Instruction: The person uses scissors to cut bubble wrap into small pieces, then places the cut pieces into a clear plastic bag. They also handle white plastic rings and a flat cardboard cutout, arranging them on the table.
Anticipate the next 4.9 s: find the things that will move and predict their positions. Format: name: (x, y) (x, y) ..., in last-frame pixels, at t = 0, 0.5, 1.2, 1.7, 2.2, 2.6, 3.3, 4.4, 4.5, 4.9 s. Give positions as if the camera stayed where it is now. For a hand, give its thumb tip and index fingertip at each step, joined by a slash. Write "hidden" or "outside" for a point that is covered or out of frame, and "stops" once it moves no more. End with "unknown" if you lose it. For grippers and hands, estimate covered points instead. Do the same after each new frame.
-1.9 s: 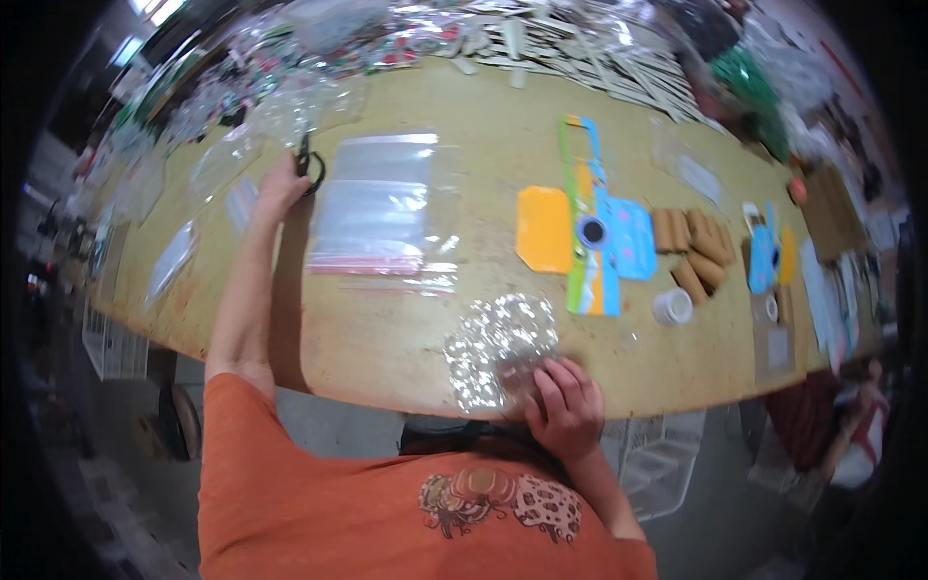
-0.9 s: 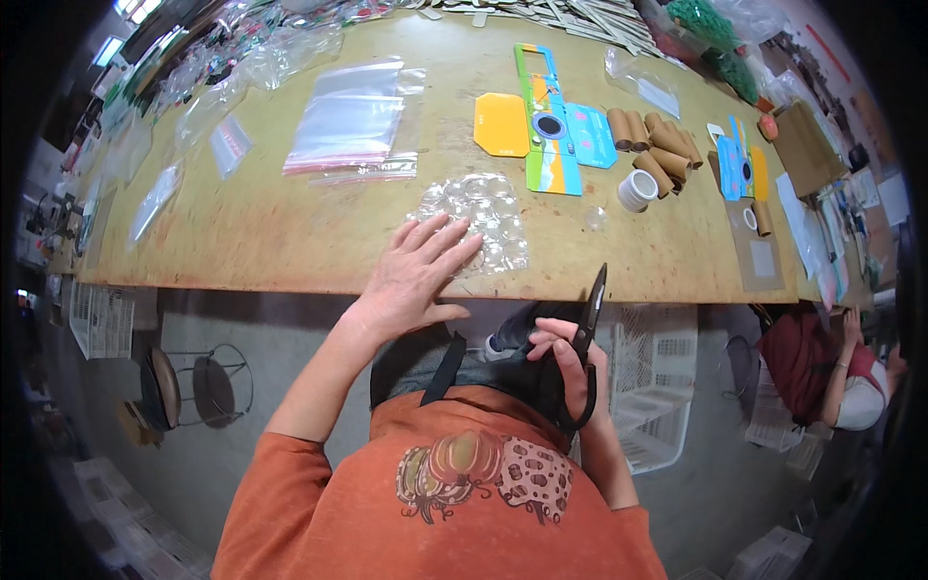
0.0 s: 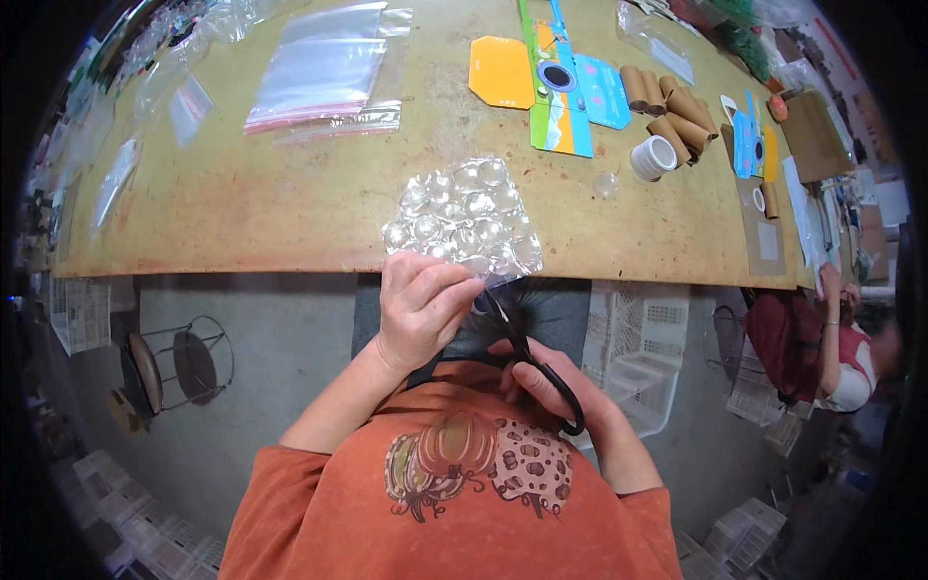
black scissors: (523, 352) (502, 324) (501, 308) (508, 306) (509, 307) (496, 293) (490, 285) (491, 264) stops
large clear bubble sheet: (463, 222) (463, 235) (460, 226) (457, 238) (444, 252) (434, 234) (439, 221) (449, 207) stops
left hand: (465, 293)/(476, 283) (467, 310)/(473, 303) (471, 306)/(471, 294) (393, 294)/(412, 301) (431, 305)/(440, 286) (431, 256)/(432, 239) (435, 256)/(432, 237) (438, 219)/(435, 202) stops
right hand: (511, 367)/(498, 350) (506, 324)/(473, 328) (526, 292)/(473, 330) (522, 300)/(486, 332) (508, 311)/(488, 335) (490, 309)/(467, 311) (504, 302)/(451, 296) (500, 265)/(448, 272) (499, 264)/(454, 277) (496, 252)/(456, 280)

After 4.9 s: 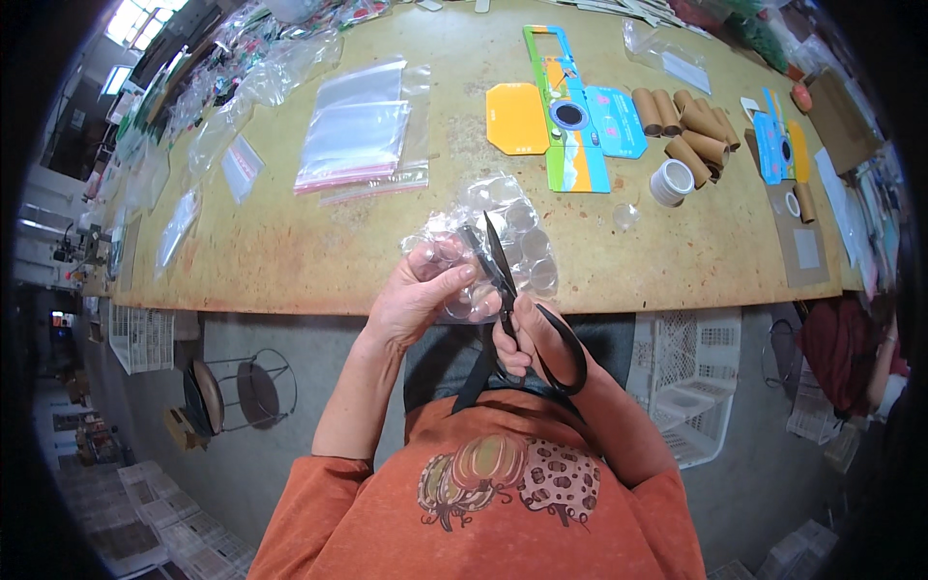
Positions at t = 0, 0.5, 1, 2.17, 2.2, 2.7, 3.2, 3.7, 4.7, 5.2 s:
black scissors: (512, 300) (514, 297) (511, 294) (514, 284) (513, 282) (513, 275) (509, 270) (504, 270) (515, 280) (516, 282)
large clear bubble sheet: (481, 249) (485, 254) (483, 252) (484, 253) (481, 253) (467, 240) (462, 239) (459, 251) (476, 264) (470, 273)
left hand: (467, 271)/(463, 253) (469, 254)/(464, 235) (459, 252)/(452, 235) (468, 252)/(467, 237) (468, 251)/(467, 237) (455, 213)/(458, 204) (445, 220)/(451, 207) (451, 240)/(450, 230) (458, 250)/(465, 241) (458, 256)/(464, 248)
right hand: (514, 295)/(484, 321) (507, 297)/(481, 309) (489, 301)/(484, 306) (493, 293)/(495, 307) (492, 293)/(496, 306) (475, 297)/(506, 287) (474, 307)/(514, 249) (465, 309)/(508, 252) (484, 311)/(528, 269) (478, 318)/(526, 279)

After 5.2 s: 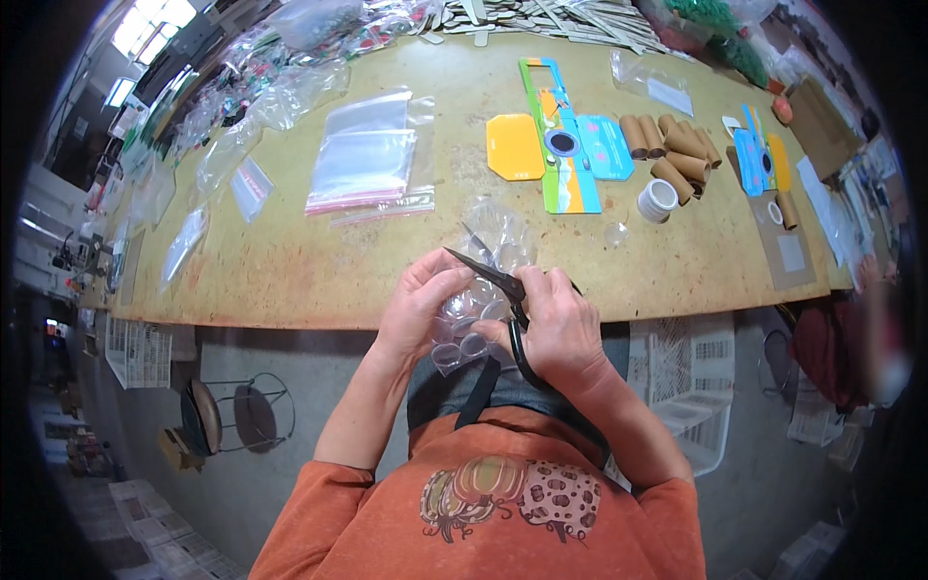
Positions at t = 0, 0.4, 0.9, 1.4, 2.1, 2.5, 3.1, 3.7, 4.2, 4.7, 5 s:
black scissors: (518, 294) (506, 276) (489, 277) (497, 287) (496, 284) (496, 282) (496, 282) (501, 278) (506, 275) stops
large clear bubble sheet: (476, 287) (457, 255) (433, 269) (445, 277) (460, 260) (454, 267) (456, 266) (462, 267) (470, 259) (470, 271) (468, 269)
left hand: (464, 271)/(470, 265) (454, 232)/(454, 227) (444, 244)/(438, 233) (458, 257)/(456, 236) (439, 247)/(444, 238) (444, 260)/(450, 252) (448, 267)/(454, 250) (445, 267)/(456, 256) (452, 267)/(464, 255) (448, 262)/(462, 251) (456, 267)/(469, 260)
right hand: (483, 329)/(527, 292) (478, 291)/(499, 279) (464, 286)/(483, 295) (460, 305)/(487, 269) (468, 320)/(499, 269) (465, 315)/(499, 270) (470, 320)/(503, 267) (482, 310)/(512, 257) (485, 302)/(520, 257) (490, 313)/(530, 277) (481, 308)/(526, 274)

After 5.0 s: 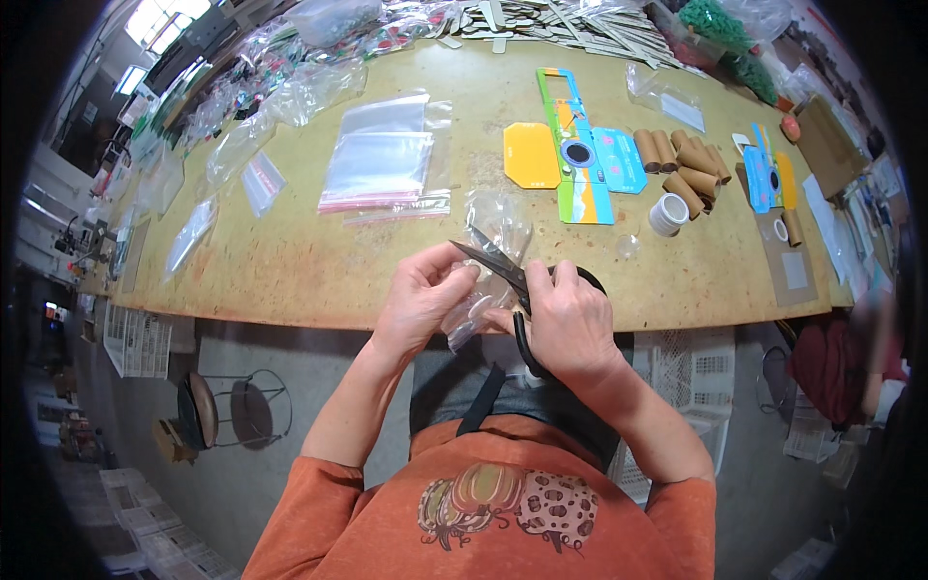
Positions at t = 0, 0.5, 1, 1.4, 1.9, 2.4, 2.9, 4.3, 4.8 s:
black scissors: (523, 287) (517, 283) (506, 282) (495, 275) (496, 266) (523, 296) (506, 315) (553, 390) (579, 367)
large clear bubble sheet: (484, 274) (473, 281) (467, 293) (465, 301) (466, 326) (412, 284) (339, 261) stops
clear bubble strip: hidden hidden hidden hidden (486, 232) (486, 232) (494, 253) (493, 264) (529, 306)
left hand: (471, 271)/(484, 265) (460, 264)/(476, 256) (459, 269)/(474, 260) (448, 270)/(468, 262) (449, 281)/(467, 275) (366, 258)/(368, 255) (463, 294)/(485, 276) (473, 284)/(470, 244) (519, 295)/(523, 287)
right hand: (493, 314)/(540, 281) (496, 307)/(534, 279) (480, 297)/(514, 273) (472, 299)/(507, 267) (470, 291)/(509, 268) (500, 310)/(535, 302) (510, 322)/(512, 306) (545, 392)/(553, 377) (567, 380)/(557, 361)

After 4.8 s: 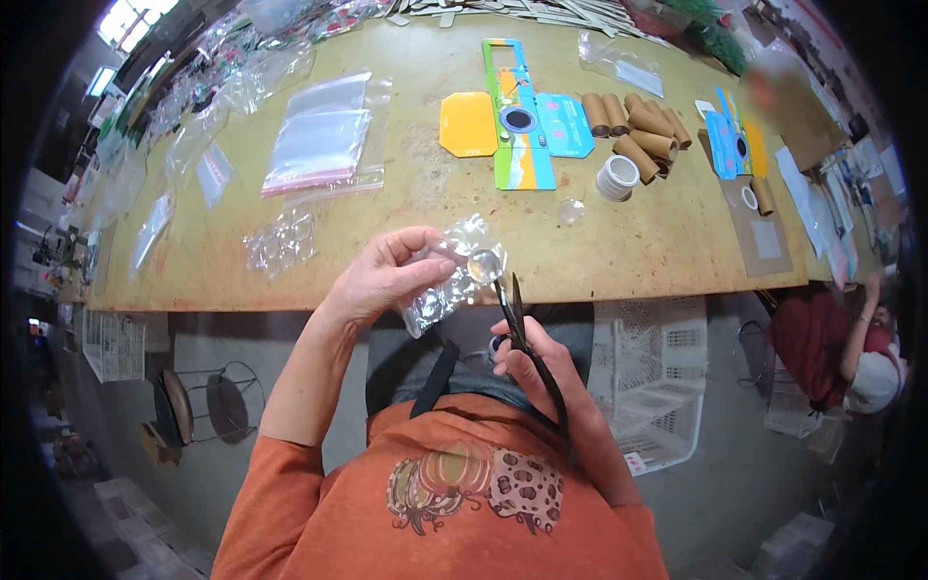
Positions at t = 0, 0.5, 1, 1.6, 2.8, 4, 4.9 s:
black scissors: (521, 341) (479, 349) (482, 341) (484, 332) (472, 280) (451, 248) (463, 240)
clear bubble strip: (452, 275) (419, 305) (420, 303) (421, 292) (407, 262) (388, 253) (385, 257)
left hand: (447, 265)/(454, 257) (441, 300)/(442, 299) (443, 294)/(441, 295) (443, 297)/(451, 290) (431, 262)/(442, 252) (419, 244)/(434, 230) (423, 252)/(436, 242)
right hand: (504, 355)/(501, 335) (452, 370)/(464, 334) (451, 366)/(469, 337) (449, 355)/(469, 321) (441, 301)/(455, 290) (442, 235)/(440, 266) (464, 198)/(448, 249)

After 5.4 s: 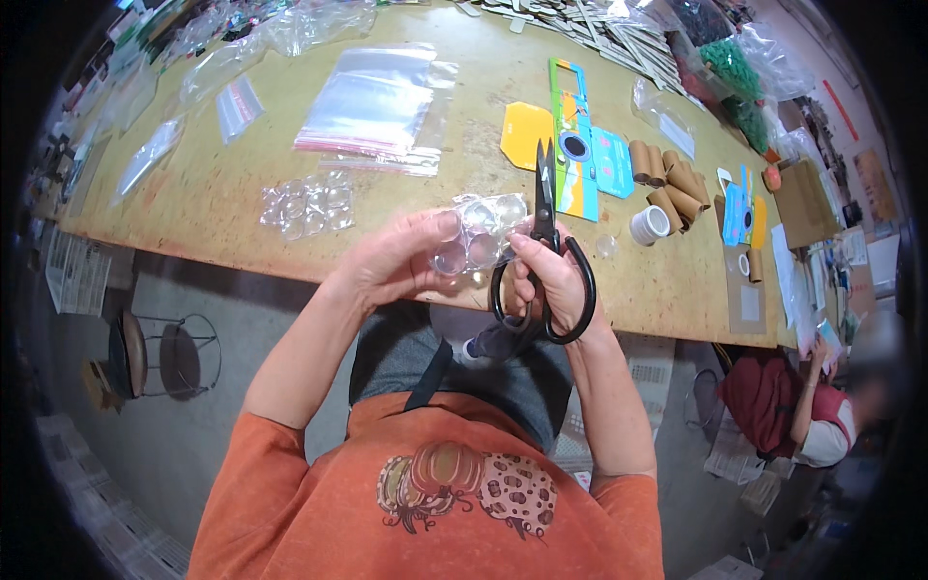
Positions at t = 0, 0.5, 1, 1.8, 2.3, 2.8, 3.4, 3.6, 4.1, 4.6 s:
black scissors: (545, 244) (516, 319) (508, 303) (504, 296) (506, 295) (506, 291) (506, 277) (501, 277) (501, 273) (527, 257)
clear bubble strip: (477, 235) (461, 224) (476, 243) (474, 247) (477, 251) (478, 255) (472, 264) (465, 260) (454, 251) (449, 250)
small clear bubble piece: hidden hidden hidden hidden hidden (521, 248) (520, 250) (514, 248) (508, 235) (502, 223)
left hand: (464, 221)/(482, 221) (470, 233)/(475, 225) (481, 255)/(481, 248) (485, 259)/(482, 251) (488, 269)/(483, 258) (492, 273)/(487, 267) (481, 252)/(486, 266) (475, 248)/(481, 258) (473, 241)/(470, 254) (460, 236)/(462, 249)
right hand: (516, 236)/(515, 239) (511, 320)/(490, 305) (490, 323)/(485, 304) (504, 309)/(474, 295) (509, 303)/(476, 292) (511, 292)/(477, 295) (505, 281)/(481, 269) (498, 285)/(473, 283) (501, 272)/(473, 288) (541, 227)/(494, 260)

